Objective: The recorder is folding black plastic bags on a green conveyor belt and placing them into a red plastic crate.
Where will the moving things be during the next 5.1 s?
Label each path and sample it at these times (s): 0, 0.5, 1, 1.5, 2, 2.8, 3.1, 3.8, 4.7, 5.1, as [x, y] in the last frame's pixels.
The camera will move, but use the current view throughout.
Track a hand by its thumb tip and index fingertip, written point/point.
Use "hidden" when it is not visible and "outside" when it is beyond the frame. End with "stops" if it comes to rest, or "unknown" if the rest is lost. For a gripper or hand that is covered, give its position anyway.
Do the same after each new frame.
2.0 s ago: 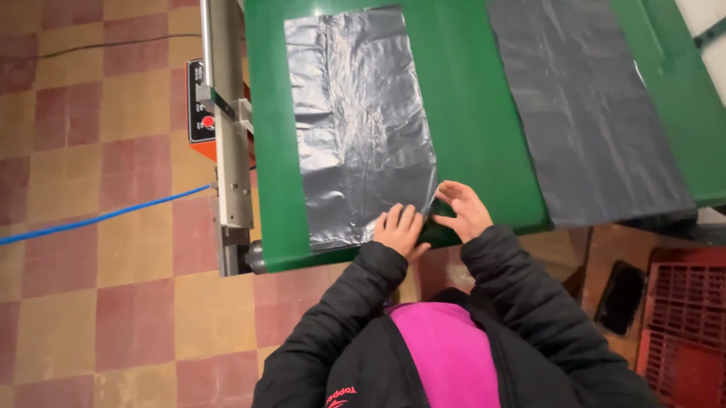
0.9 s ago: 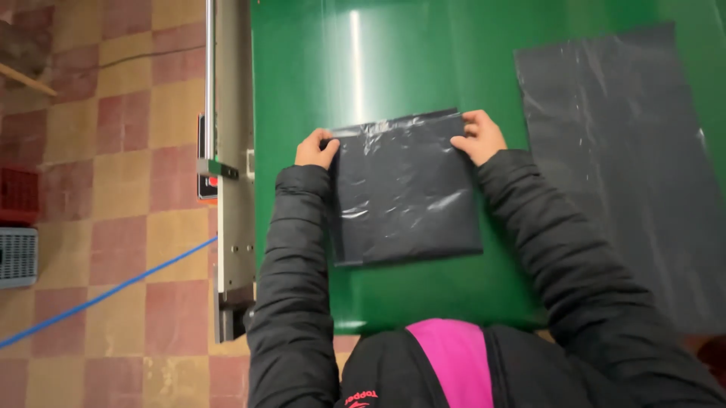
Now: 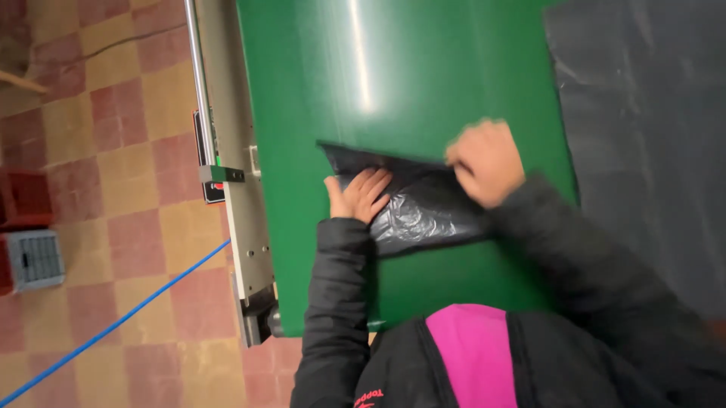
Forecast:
black plastic bag: [417, 204] [412, 221] [452, 237] [455, 232] [426, 198] stops
black plastic bag: [652, 147] [652, 147] [652, 147] [652, 147] [611, 136] [562, 127] [573, 125] [597, 143] [626, 176] [653, 181]
left hand: [337, 172]/[375, 165] [354, 258]/[334, 234] [420, 271]/[422, 263] [427, 212]/[407, 205] [576, 290]/[602, 270] [519, 61]/[510, 55] [556, 46]/[533, 28] [533, 147]/[527, 129] [624, 132]/[606, 166] [692, 150]/[675, 132]
right hand: [455, 165]/[451, 157] [476, 241]/[471, 237] [435, 286]/[421, 268] [487, 267]/[476, 253] [686, 285]/[705, 235] [664, 20]/[662, 11] [649, 27]/[658, 2] outside/[724, 161] [635, 228]/[623, 213] [695, 202]/[665, 193]

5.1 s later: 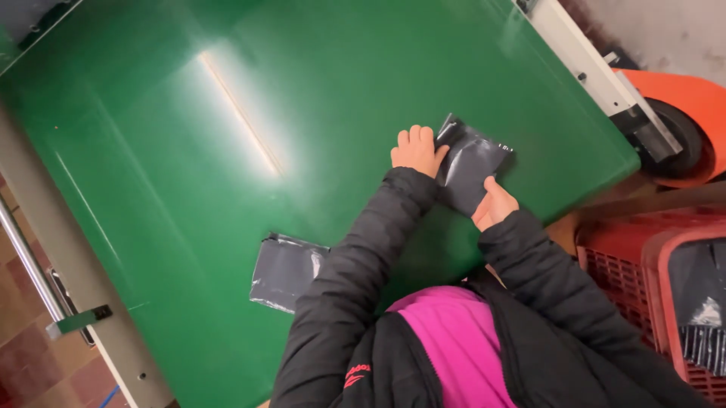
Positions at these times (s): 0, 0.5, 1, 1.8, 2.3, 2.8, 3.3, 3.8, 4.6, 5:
black plastic bag: [286, 273] [286, 273] [329, 252] [615, 290] [556, 261] hidden hidden hidden hidden hidden
black plastic bag: [471, 165] [354, 274] [326, 252] [638, 301] [567, 264] hidden hidden hidden hidden hidden
black plastic bag: hidden hidden hidden hidden hidden [99, 199] [200, 289] [188, 294] [255, 280] [272, 234]
left hand: [447, 147]/[428, 139] [325, 282]/[307, 276] [309, 234]/[281, 223] [446, 327]/[443, 305] [398, 301]/[397, 287] [384, 329]/[376, 314] [332, 342]/[296, 319] [303, 328]/[297, 326] [195, 313]/[192, 309] [187, 223]/[180, 225]
right hand: [489, 177]/[472, 176] [382, 263]/[384, 221] [342, 255]/[354, 228] [642, 318]/[651, 311] [576, 274]/[588, 269] [618, 312]/[621, 299] [333, 280]/[327, 265] [333, 299]/[320, 274] [343, 236]/[335, 223] [273, 170]/[271, 149]

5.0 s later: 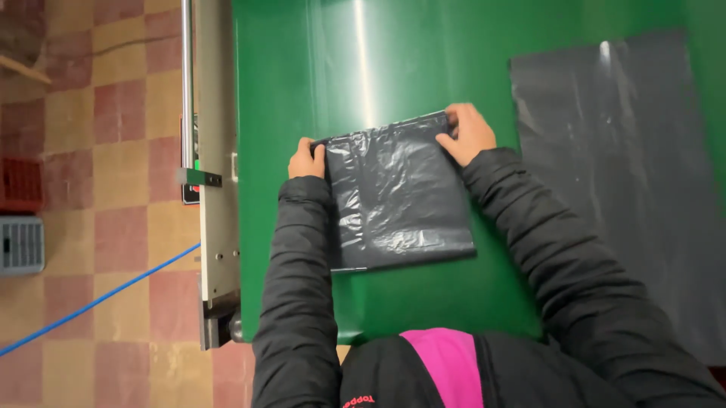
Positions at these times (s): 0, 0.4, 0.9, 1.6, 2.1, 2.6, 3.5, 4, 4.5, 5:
black plastic bag: [399, 193] [402, 190] [398, 215] [431, 243] [449, 223] [400, 223] stops
black plastic bag: [618, 181] [618, 181] [618, 181] [618, 181] [618, 181] [618, 181] [556, 169] [554, 164] [585, 179] [589, 213]
left hand: [322, 142]/[313, 141] [364, 175]/[361, 166] [318, 200]/[336, 191] [398, 285]/[398, 275] [421, 202]/[404, 200] [530, 326]/[570, 287] [499, 109]/[483, 109] [544, 156]/[546, 147] [546, 215]/[521, 180] [575, 259]/[568, 251]
right hand: [439, 135]/[447, 115] [436, 136]/[435, 125] [462, 240]/[453, 234] [406, 290]/[391, 273] [472, 237]/[457, 230] [645, 332]/[668, 285] [629, 76]/[629, 68] [636, 99]/[637, 91] [656, 216]/[655, 206] [567, 273]/[556, 249]

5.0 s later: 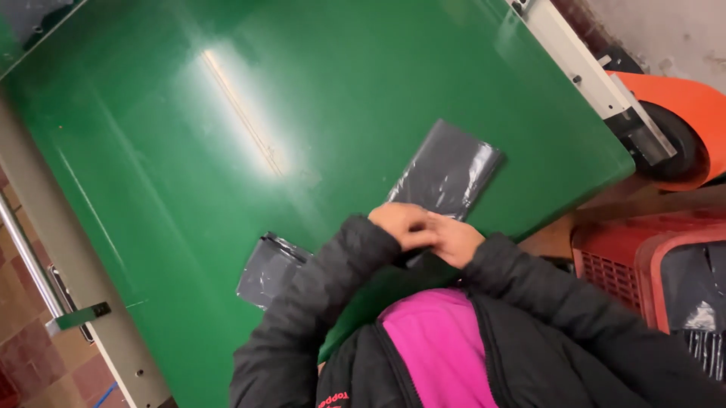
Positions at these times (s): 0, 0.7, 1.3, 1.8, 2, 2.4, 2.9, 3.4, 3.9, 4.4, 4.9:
black plastic bag: [272, 272] [272, 272] [297, 266] [316, 262] [315, 263] [395, 314] [560, 298] [577, 286] hidden hidden hidden
black plastic bag: [442, 181] [470, 175] [302, 282] [310, 263] [310, 267] [406, 322] [569, 298] [584, 286] hidden hidden hidden
black plastic bag: hidden hidden hidden hidden hidden hidden hidden [187, 243] [187, 243] [180, 312] [220, 310]
left hand: [429, 231]/[426, 225] [443, 157]/[429, 155] [284, 263]/[268, 255] [307, 239]/[284, 228] [306, 241]/[290, 231] [380, 315]/[384, 306] [397, 297]/[402, 285] [396, 310]/[399, 300] [346, 328]/[331, 309] [296, 338]/[294, 330] [211, 343]/[209, 338]
right hand: [431, 246]/[411, 230] [495, 179]/[486, 176] [333, 280]/[334, 261] [332, 263]/[341, 241] [322, 264]/[335, 231] [415, 315]/[426, 290] [576, 312]/[586, 306] [588, 291]/[593, 278] [617, 307]/[602, 294] [327, 318]/[310, 313] [354, 250]/[347, 242]

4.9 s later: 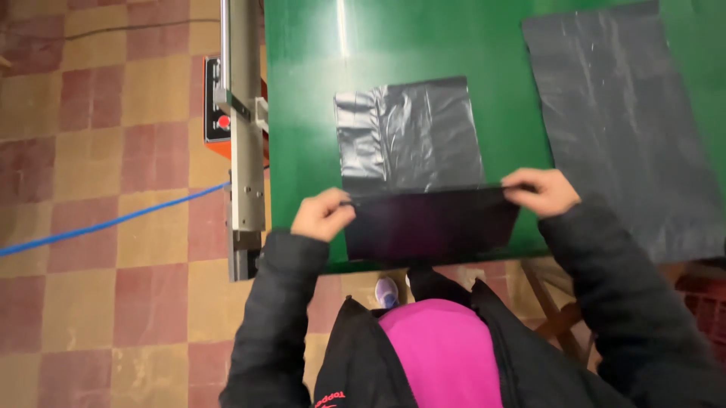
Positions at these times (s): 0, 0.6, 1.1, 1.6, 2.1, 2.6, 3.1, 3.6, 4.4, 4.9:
black plastic bag: [414, 170] [417, 130] [419, 119] [426, 155] [457, 179] [459, 172] [473, 114] stops
black plastic bag: [622, 134] [622, 134] [622, 134] [622, 134] [622, 134] [622, 134] [614, 111] [596, 97] [573, 103] [599, 102]
left hand: [351, 209]/[348, 205] [344, 107]/[333, 107] [388, 127]/[400, 125] [357, 181]/[345, 162] [423, 187]/[422, 194] [434, 159]/[416, 150] [584, 208]/[604, 198] [549, 49]/[549, 46] [533, 77]/[543, 82] [553, 143]/[552, 110]
right hand: [508, 193]/[503, 184] [446, 89]/[449, 76] [448, 98]/[447, 90] [475, 188]/[469, 181] [443, 230]/[431, 220] [487, 231]/[475, 231] [610, 241]/[618, 221] [690, 69]/[698, 50] [657, 49]/[663, 37] [657, 130]/[654, 113]

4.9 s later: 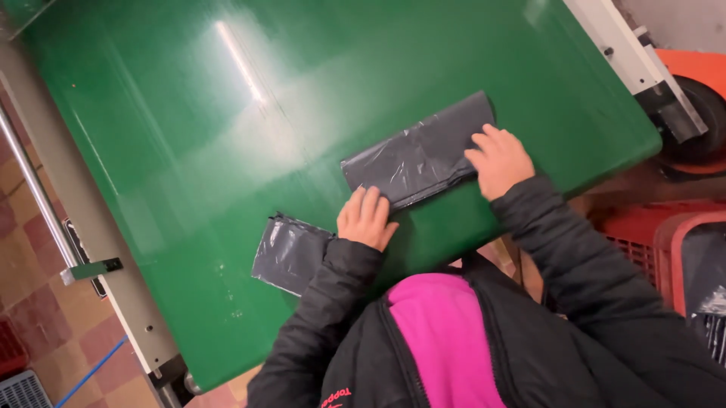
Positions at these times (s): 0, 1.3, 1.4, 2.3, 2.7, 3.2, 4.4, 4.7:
black plastic bag: [290, 255] [290, 255] [293, 258] [311, 281] [395, 293] [552, 310] hidden hidden
black plastic bag: [417, 153] [373, 237] [339, 254] [339, 247] [380, 262] [538, 298] hidden hidden
left hand: [391, 216]/[373, 191] [320, 275]/[297, 267] [285, 280]/[264, 271] [307, 252]/[293, 240] [353, 312]/[343, 298] [367, 300]/[366, 281] [355, 337]/[338, 316] [300, 348]/[268, 324]
right hand: [474, 171]/[462, 158] [388, 258]/[382, 244] [349, 278]/[341, 254] [327, 272]/[326, 230] [435, 293]/[438, 273] [563, 326]/[572, 320] [505, 291]/[503, 265] [337, 348]/[332, 308]

